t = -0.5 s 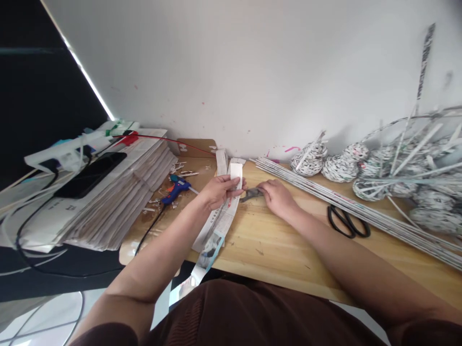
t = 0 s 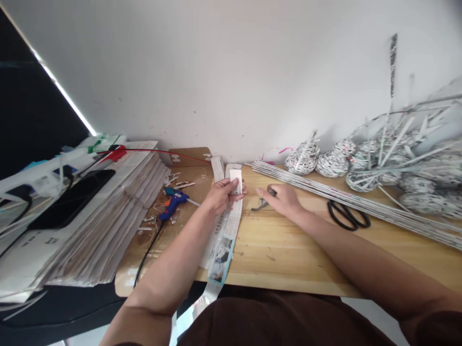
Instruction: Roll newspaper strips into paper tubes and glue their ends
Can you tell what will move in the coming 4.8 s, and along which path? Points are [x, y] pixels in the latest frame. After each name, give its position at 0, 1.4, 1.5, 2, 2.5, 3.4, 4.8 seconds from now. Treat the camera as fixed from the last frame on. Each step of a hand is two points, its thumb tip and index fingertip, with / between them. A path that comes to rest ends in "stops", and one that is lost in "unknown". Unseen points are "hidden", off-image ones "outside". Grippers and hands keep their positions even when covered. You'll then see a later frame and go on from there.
grey cloth: [267, 198] [260, 194] [257, 199] [257, 199] [257, 199] [258, 194] [269, 204]
left hand: [241, 181]/[242, 183] [243, 181]/[242, 184] [244, 181]/[243, 185] [248, 185]/[249, 187] [250, 186]/[249, 188] [244, 182]/[243, 187] [250, 186]/[251, 190]
right hand: [259, 189]/[269, 199] [254, 183]/[255, 190] [260, 178]/[253, 181] [249, 184]/[243, 186] [248, 186]/[243, 186] [253, 196]/[256, 191] [251, 186]/[245, 187]

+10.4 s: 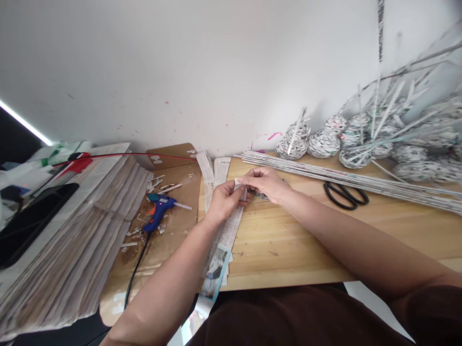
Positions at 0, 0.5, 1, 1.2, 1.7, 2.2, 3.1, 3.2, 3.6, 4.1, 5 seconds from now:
left hand: [249, 185]/[249, 189] [245, 182]/[248, 186] [246, 183]/[248, 189] [245, 183]/[247, 189] [244, 182]/[247, 189] [246, 184]/[249, 190] [247, 186]/[248, 191] [248, 187]/[249, 190] [243, 181]/[247, 187] [240, 179]/[243, 181] [248, 183]/[250, 188]
right hand: [239, 178]/[244, 182] [242, 179]/[239, 181] [239, 179]/[243, 183] [240, 177]/[241, 182] [242, 177]/[240, 181] [240, 178]/[241, 180] [240, 177]/[243, 181] [239, 177]/[245, 181] [248, 169]/[247, 177] [252, 171]/[257, 180] [243, 180]/[243, 188]

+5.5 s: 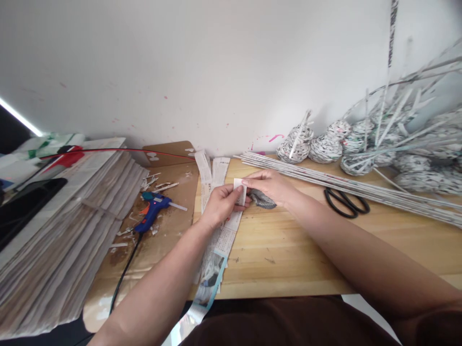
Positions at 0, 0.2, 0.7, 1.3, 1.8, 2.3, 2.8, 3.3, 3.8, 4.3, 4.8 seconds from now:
left hand: [246, 186]/[249, 191] [247, 187]/[250, 191] [250, 197]/[252, 194] [247, 188]/[246, 189] [246, 187]/[248, 191] [244, 186]/[248, 192] [246, 189]/[249, 191] [248, 197]/[250, 192] [253, 197]/[249, 190] [243, 186]/[242, 187] [247, 188]/[245, 191]
right hand: [241, 182]/[241, 187] [239, 183]/[241, 187] [237, 184]/[248, 188] [238, 184]/[239, 190] [241, 182]/[242, 189] [242, 181]/[241, 187] [241, 179]/[242, 183] [239, 179]/[244, 184] [236, 182]/[249, 187] [243, 205]/[240, 188] [246, 172]/[252, 184]

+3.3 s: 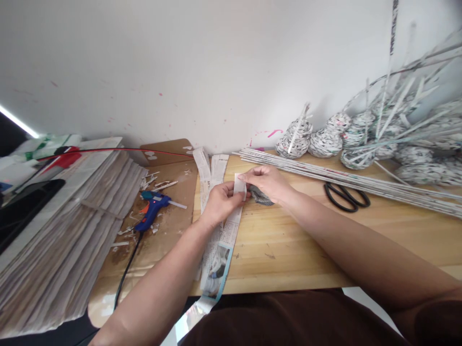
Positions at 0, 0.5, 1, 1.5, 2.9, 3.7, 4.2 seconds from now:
newspaper strip with blue photo: [226, 243] [226, 243] [225, 243] [224, 243] [234, 256] [221, 244] [217, 244]
grey cloth: [261, 197] [261, 197] [255, 190] [262, 201] stops
left hand: [247, 194]/[249, 189] [251, 193]/[248, 187] [242, 182]/[241, 184] [245, 185]/[244, 187] [237, 159]/[240, 158] [241, 181]/[242, 184] [241, 183]/[239, 187]
right hand: [237, 176]/[243, 181] [234, 179]/[248, 183] [242, 201]/[239, 184] [245, 168]/[251, 181] [247, 186]/[247, 196] [242, 166]/[239, 176] [236, 178]/[237, 181]

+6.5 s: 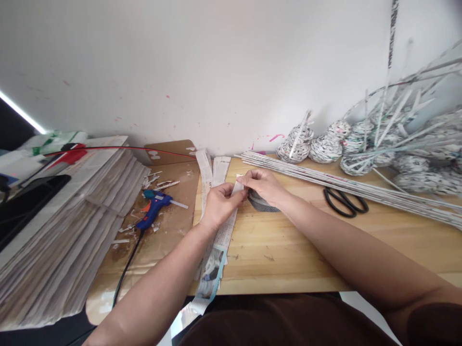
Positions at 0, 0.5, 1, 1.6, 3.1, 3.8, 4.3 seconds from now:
right hand: [237, 178]/[247, 185] [237, 182]/[238, 188] [236, 185]/[237, 186] [238, 183]/[243, 185] stops

